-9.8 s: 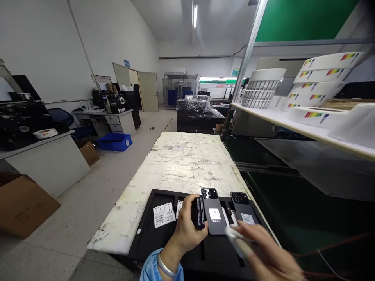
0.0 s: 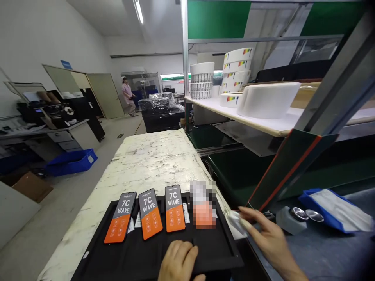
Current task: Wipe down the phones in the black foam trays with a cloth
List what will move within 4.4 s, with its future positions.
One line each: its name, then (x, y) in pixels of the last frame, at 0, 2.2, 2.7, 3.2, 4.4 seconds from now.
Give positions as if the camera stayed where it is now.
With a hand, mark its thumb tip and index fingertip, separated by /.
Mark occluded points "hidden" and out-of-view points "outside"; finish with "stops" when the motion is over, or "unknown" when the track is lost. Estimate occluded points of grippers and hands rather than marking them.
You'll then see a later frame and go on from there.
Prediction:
white wiping cloth: (236, 222) (201, 188) (196, 183) (193, 184) (200, 200)
right hand: (243, 221)/(240, 211) (204, 193)/(200, 192) (199, 184)/(195, 184) (197, 185)/(192, 185) (203, 202)/(199, 204)

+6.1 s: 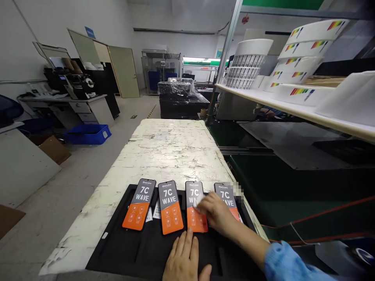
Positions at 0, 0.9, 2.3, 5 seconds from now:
white wiping cloth: (198, 204) (195, 201) (185, 207) (268, 250)
left hand: (208, 263)/(196, 238) (207, 260)/(196, 239) (200, 256)/(196, 239) (183, 221)/(185, 219)
right hand: (204, 207)/(197, 209) (198, 209)/(192, 213) (191, 210)/(184, 213) (272, 255)/(266, 244)

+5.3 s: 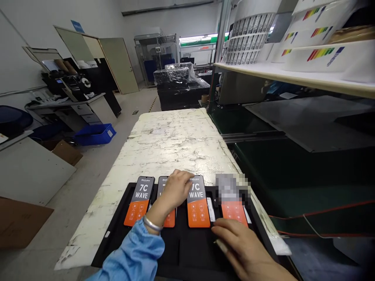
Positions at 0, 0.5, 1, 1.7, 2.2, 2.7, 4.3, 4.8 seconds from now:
orange and grey screen film: (197, 202) (196, 202) (198, 201) (195, 202) (195, 215) (194, 227) hidden (193, 219)
left hand: (190, 182)/(195, 177) (199, 175)/(203, 175) (200, 175)/(201, 178) (191, 209)/(200, 206) unknown
right hand: (225, 242)/(212, 232) (218, 246)/(202, 235) (214, 244)/(203, 238) (214, 234)/(205, 234) (220, 213)/(215, 203) (215, 206)/(214, 204) (220, 208)/(217, 206) (219, 210)/(216, 208)

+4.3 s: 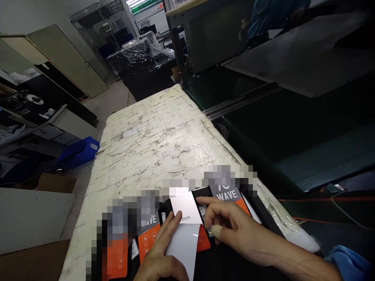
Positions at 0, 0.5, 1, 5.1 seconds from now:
right hand: (212, 234)/(209, 230) (213, 235)/(208, 233) (211, 233)/(208, 233) (211, 226)/(194, 219)

